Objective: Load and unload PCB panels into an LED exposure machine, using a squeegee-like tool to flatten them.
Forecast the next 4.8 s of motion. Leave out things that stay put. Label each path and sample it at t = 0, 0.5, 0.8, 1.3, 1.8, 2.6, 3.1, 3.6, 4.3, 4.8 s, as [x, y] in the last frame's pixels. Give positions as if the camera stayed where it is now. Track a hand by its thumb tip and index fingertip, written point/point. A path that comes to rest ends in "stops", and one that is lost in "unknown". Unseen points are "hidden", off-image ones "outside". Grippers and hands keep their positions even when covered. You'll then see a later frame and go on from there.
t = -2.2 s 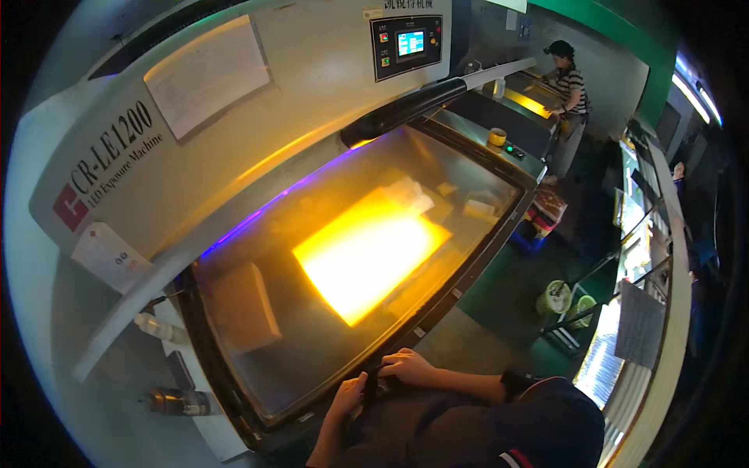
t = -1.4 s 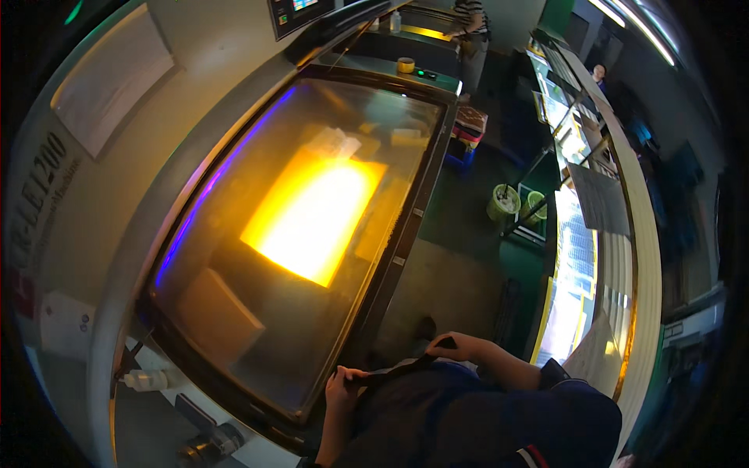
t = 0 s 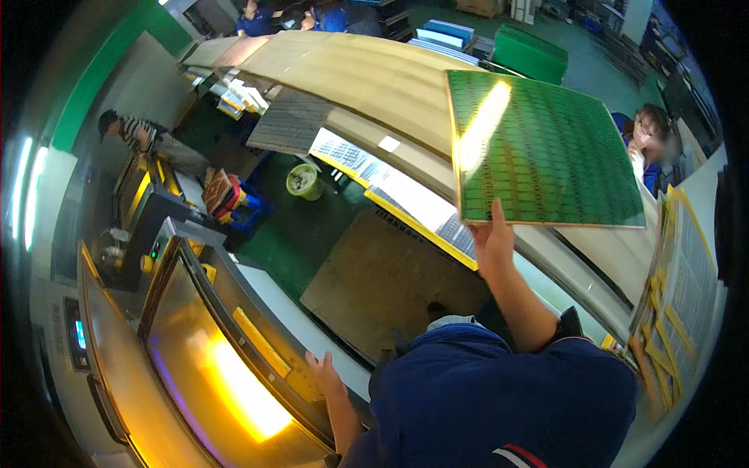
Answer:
green striped PCB panel: [538, 152] [428, 203] [339, 249] [275, 429] [264, 450] stops
yellow squeegee with blue edge: [261, 342] [261, 342] [261, 342] hidden hidden hidden hidden hidden hidden [288, 268]
upper exposure frame lid with handle: [129, 369] [129, 369] [129, 369] [129, 369] [129, 369] [220, 436] [246, 411] stops
left hand: [328, 357]/[306, 352] [309, 268]/[330, 253] [308, 331]/[305, 317] [304, 458]/[307, 457] [306, 440]/[301, 451] [298, 395]/[297, 398] [276, 396]/[268, 407] [283, 399]/[270, 412] stops
right hand: [480, 207]/[475, 193] [520, 286]/[503, 259] [467, 238]/[456, 238] [305, 317]/[304, 314] [169, 391]/[141, 392] [236, 351]/[229, 350] [296, 330]/[288, 325] [268, 298]/[272, 299] [288, 296]/[283, 297] [320, 240]/[319, 241]

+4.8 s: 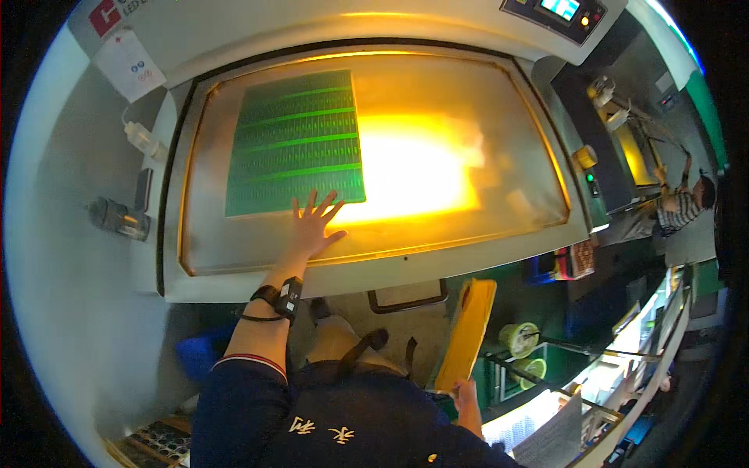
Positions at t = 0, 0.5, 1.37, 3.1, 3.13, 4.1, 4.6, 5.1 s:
yellow squeegee with blue edge: [466, 333] [486, 282] [292, 103] [340, 109] [340, 103] [381, 249] [415, 230] [409, 237]
left hand: [348, 233]/[345, 200] [371, 253]/[366, 208] [244, 121]/[260, 106] [292, 130]/[309, 111] [295, 117]/[312, 100] [291, 267]/[310, 237] [358, 272]/[365, 235] [349, 276]/[358, 240]
right hand: [458, 381]/[459, 376] [511, 346]/[512, 332] [334, 105]/[313, 95] [394, 122]/[371, 105] [395, 110]/[373, 94] [412, 254]/[393, 233] [582, 198]/[599, 196] [565, 204]/[576, 192]

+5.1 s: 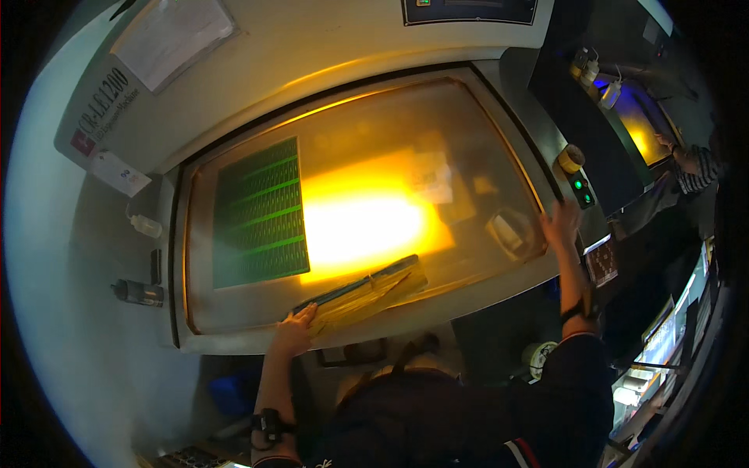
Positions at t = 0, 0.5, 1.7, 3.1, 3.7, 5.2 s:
green grid-patterned PCB panel: hidden hidden hidden [266, 205] [266, 205] [272, 247]
yellow squeegee with blue edge: [360, 296] [291, 232] [310, 283] [383, 300] stops
lower exposure frame lid with handle: hidden hidden hidden [299, 213] [265, 258] [157, 230]
left hand: [307, 338]/[311, 306] [231, 264]/[237, 244] [269, 321]/[273, 292] [279, 378]/[270, 371] [259, 401]/[266, 405] [261, 283]/[232, 281]
right hand: [544, 221]/[557, 203] [434, 382]/[456, 366] [350, 301]/[330, 277] [357, 294]/[353, 272] [372, 328]/[382, 312] [207, 232]/[216, 201]

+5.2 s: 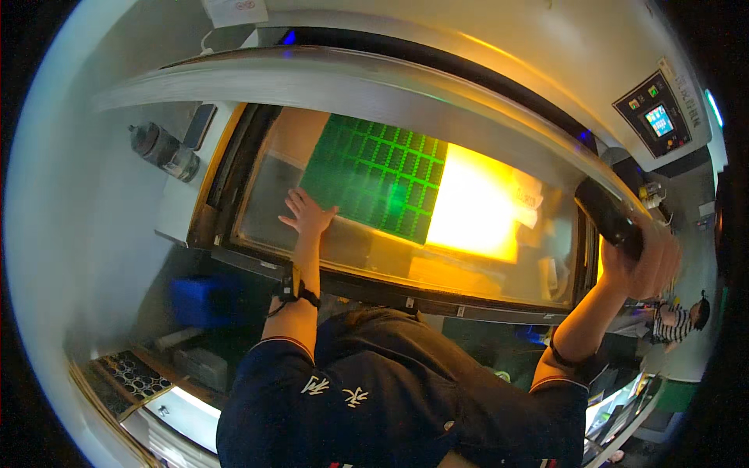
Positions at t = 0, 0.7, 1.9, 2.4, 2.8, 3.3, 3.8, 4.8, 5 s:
green grid-patterned PCB panel: [377, 175] [371, 192] [337, 463] outside stops
lower exposure frame lid with handle: [392, 88] [366, 81] [513, 162] stops
left hand: [336, 206]/[296, 187] [314, 189]/[304, 190] [349, 398]/[353, 391] [318, 368]/[329, 362] [312, 331]/[326, 327] [317, 319]/[330, 304] [314, 317]/[321, 312] [353, 374]/[369, 379] [351, 364]/[355, 369]
right hand: [615, 215]/[638, 206] [626, 224]/[653, 220] [286, 446]/[288, 438] outside unknown

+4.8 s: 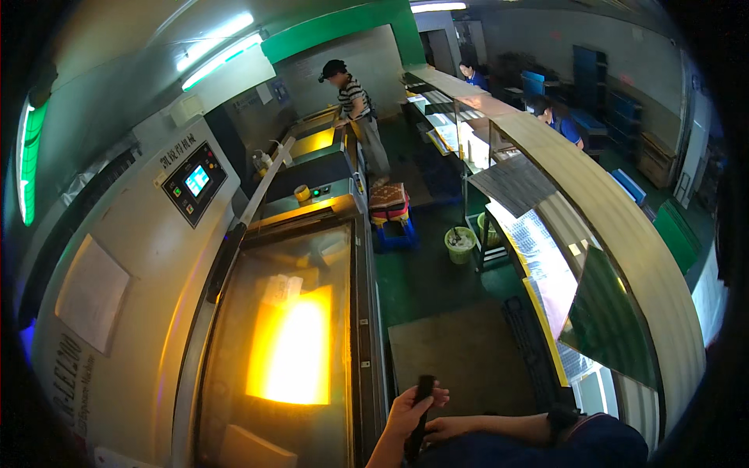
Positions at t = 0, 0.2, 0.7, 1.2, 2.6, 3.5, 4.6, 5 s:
cream-white PCB panel: hidden hidden [663, 292] [628, 297] [366, 429] [329, 441] stops
lower exposure frame lid with handle: [208, 310] [208, 310] [208, 310] [208, 310] [208, 310] [348, 388] [333, 379] [333, 379]
left hand: [427, 396]/[431, 382] [427, 399]/[433, 394] [404, 413]/[405, 401] [486, 344]/[488, 343] [395, 457]/outside [487, 379]/[478, 376] [406, 412]/[381, 431] [420, 374]/[385, 401]
right hand: [424, 440]/[417, 441] [428, 431]/[421, 437] [591, 312]/[594, 306] [580, 373]/[580, 355] [458, 334]/[437, 318] [467, 350]/[457, 341] [464, 343]/[459, 345] [450, 326]/[440, 325]

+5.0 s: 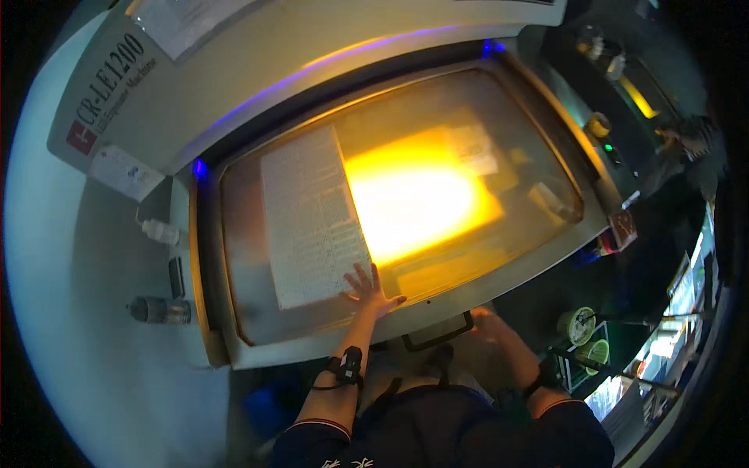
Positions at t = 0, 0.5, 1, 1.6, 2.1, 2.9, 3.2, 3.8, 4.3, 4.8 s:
yellow squeegee with blue edge: hidden hidden [473, 294] [574, 314] [373, 316] [302, 141] [310, 164] [365, 288] [353, 167] [351, 121]
left hand: [405, 300]/[370, 266] [404, 308]/[371, 272] [404, 302]/[370, 266] [417, 296]/[386, 262] [337, 340]/[336, 314] [274, 163]/[277, 146] [281, 185]/[286, 165] [321, 312]/[331, 287] [324, 191]/[325, 166] [324, 134]/[330, 117]
right hand: [469, 329]/[473, 317] [492, 289]/[496, 281] [507, 327]/[507, 316] [566, 377]/[570, 366] [423, 311]/[412, 298] [338, 145]/[321, 137] [349, 160]/[334, 147] [412, 285]/[395, 267] [398, 162]/[379, 150] [390, 117]/[373, 107]

